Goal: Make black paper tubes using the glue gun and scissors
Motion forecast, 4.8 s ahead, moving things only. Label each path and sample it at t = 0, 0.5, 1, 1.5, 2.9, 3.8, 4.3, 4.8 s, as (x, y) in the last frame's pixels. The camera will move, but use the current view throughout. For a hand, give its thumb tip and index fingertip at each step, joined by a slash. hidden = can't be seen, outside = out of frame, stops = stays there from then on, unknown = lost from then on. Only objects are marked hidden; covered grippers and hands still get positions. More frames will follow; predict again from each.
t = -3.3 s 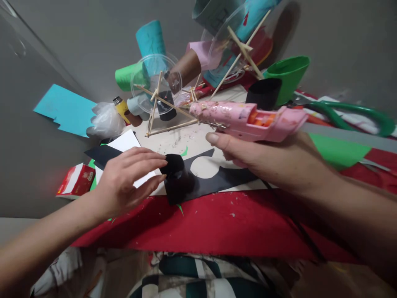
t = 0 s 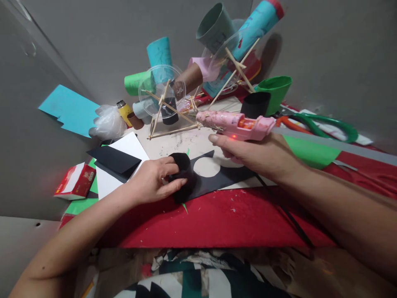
pink glue gun: (239, 126) (217, 141) (202, 151) (241, 145) (161, 177) stops
black paper tube: (182, 172) (181, 173) (182, 172) (183, 172) (168, 156) (161, 162) (158, 151) (162, 160)
black paper sheet with round cutouts: (208, 182) (208, 182) (206, 182) (209, 183) (174, 174) (173, 174) (172, 166) (165, 170)
left hand: (185, 181)/(173, 185) (176, 187)/(185, 170) (166, 178)/(167, 170) (166, 177)/(167, 174) (149, 168)/(152, 167) (148, 167)/(151, 166) (142, 156)/(155, 163) (143, 159)/(154, 161)

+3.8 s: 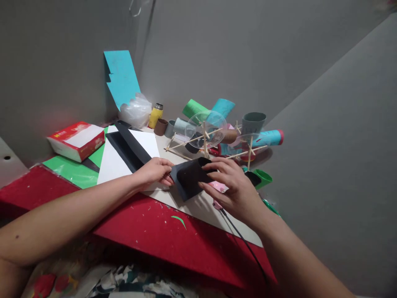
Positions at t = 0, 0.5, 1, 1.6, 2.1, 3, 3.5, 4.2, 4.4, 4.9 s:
pink glue gun: (218, 190) (218, 190) (218, 190) (218, 190) (218, 190) (207, 194) (225, 177) (234, 184) (214, 181) (215, 192)
black paper tube: (195, 175) (199, 166) (196, 174) (195, 175) (187, 178) (178, 159) (167, 142) (167, 140) (163, 137) (181, 158)
black paper sheet with round cutouts: (182, 189) (188, 182) (179, 182) (178, 182) (171, 186) (175, 178) (177, 161) (180, 157) (181, 154) (204, 178)
left hand: (174, 170)/(180, 172) (180, 159)/(189, 173) (178, 162)/(189, 171) (181, 161)/(195, 169) (174, 167)/(181, 172) (167, 158)/(172, 159) (161, 146)/(170, 145) (161, 144)/(172, 141) (159, 142)/(170, 138) (173, 160)/(186, 159)
right hand: (201, 182)/(202, 182) (206, 165)/(207, 168) (197, 175)/(212, 190) (192, 184)/(200, 191) (183, 187)/(190, 190) (210, 205)/(209, 188) (228, 197)/(229, 175) (239, 196)/(235, 185) (223, 191)/(221, 184) (219, 193)/(212, 205)

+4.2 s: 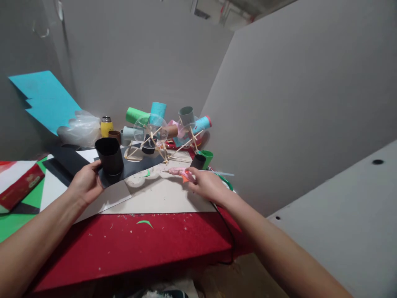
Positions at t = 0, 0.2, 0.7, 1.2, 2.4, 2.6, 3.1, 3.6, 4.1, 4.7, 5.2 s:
pink glue gun: (183, 174) (168, 177) (170, 183) (172, 191) stops
black paper tube: (110, 156) (103, 156) (128, 169) (146, 194) (135, 178) (135, 180) (138, 181) (137, 183) (139, 181) stops
black paper sheet with round cutouts: (129, 168) (127, 165) (152, 180) (154, 220) (122, 223) (123, 224) (122, 227) (121, 229) (128, 222) (120, 225) (122, 225)
left hand: (107, 162)/(117, 156) (103, 161)/(113, 154) (120, 173)/(133, 168) (137, 188)/(144, 190) (130, 182)/(132, 163) (131, 184)/(132, 163) (131, 182)/(140, 170) (130, 181)/(140, 171) (123, 174)/(134, 178) (132, 180)/(136, 184) (132, 186)/(139, 188)
right hand: (188, 182)/(185, 174) (177, 183)/(174, 177) (157, 190)/(157, 202) (151, 199)/(147, 193) (132, 188)/(147, 202) (128, 187)/(139, 196) (132, 191)/(140, 196) (126, 194)/(137, 197) (127, 194)/(137, 195) (199, 174)/(197, 173) (239, 212)/(238, 211)

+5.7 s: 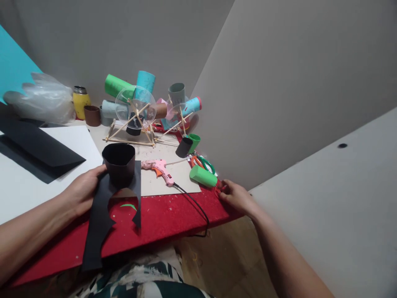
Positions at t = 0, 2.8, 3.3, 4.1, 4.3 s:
black paper tube: (120, 164) (115, 156) (115, 155) (116, 155) (118, 153)
black paper sheet with round cutouts: (101, 214) (107, 207) (112, 204) (114, 201) (117, 197)
red-handled scissors: (220, 187) (139, 277) (137, 209) (134, 192) (136, 191)
left hand: (115, 171)/(120, 172) (106, 163)/(111, 164) (101, 161)/(110, 164) (99, 163)/(108, 164) (103, 165)/(116, 164)
right hand: (221, 193)/(219, 190) outside/(156, 295) (123, 214)/(133, 227) (124, 194)/(132, 210) unknown

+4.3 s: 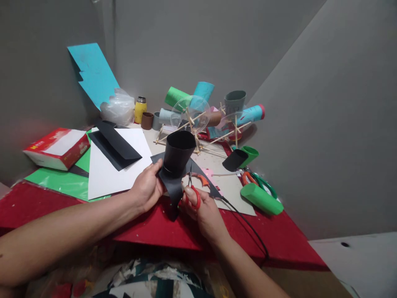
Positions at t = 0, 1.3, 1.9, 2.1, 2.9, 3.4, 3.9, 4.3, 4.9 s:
black paper tube: (178, 153) (189, 161) (183, 164) (186, 167) (181, 183) (183, 198) (174, 158) (180, 169) (190, 179)
black paper sheet with round cutouts: (173, 192) (182, 200) (173, 210) (174, 211) (167, 221) (165, 233) (176, 206) (173, 217) (168, 219)
red-handled scissors: (191, 192) (205, 187) (207, 193) (208, 193) (211, 202) (211, 205) (221, 195) (210, 229) (197, 221)
left hand: (163, 162)/(175, 163) (173, 166)/(181, 170) (174, 169)/(179, 167) (174, 170)/(180, 170) (178, 175)/(180, 174) (187, 178)/(179, 183) (170, 163)/(168, 166) (176, 169)/(176, 174) (179, 175)/(178, 179)

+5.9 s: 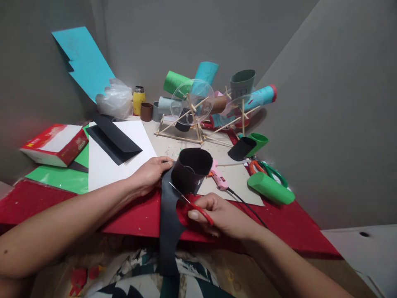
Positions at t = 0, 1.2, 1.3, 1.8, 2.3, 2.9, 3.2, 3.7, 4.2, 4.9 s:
black paper tube: (190, 170) (172, 157) (179, 158) (180, 155) (178, 148) (185, 156) (186, 162) (190, 166) (186, 161) (172, 151)
black paper sheet with round cutouts: (169, 222) (169, 213) (168, 209) (168, 207) (178, 208) (181, 210) (173, 214) (179, 212) (174, 214) (172, 226)
red-handled scissors: (192, 205) (184, 194) (185, 195) (186, 196) (192, 196) (195, 197) (189, 196) (184, 194) (184, 192) (250, 178)
left hand: (181, 165)/(180, 167) (174, 162)/(178, 164) (173, 163)/(175, 165) (172, 161)/(175, 161) (171, 163)/(177, 153) (175, 160)/(176, 154) (176, 162)/(178, 156) (176, 166)/(179, 159) (170, 161)/(173, 156) (155, 152)/(154, 134)
right hand: (187, 213)/(211, 228) (178, 198)/(195, 212) (178, 200)/(196, 211) (181, 200)/(194, 216) (186, 198)/(195, 216) (189, 200)/(200, 215) (185, 200)/(196, 217) (179, 198)/(194, 213) (177, 197)/(196, 209) (239, 176)/(240, 196)

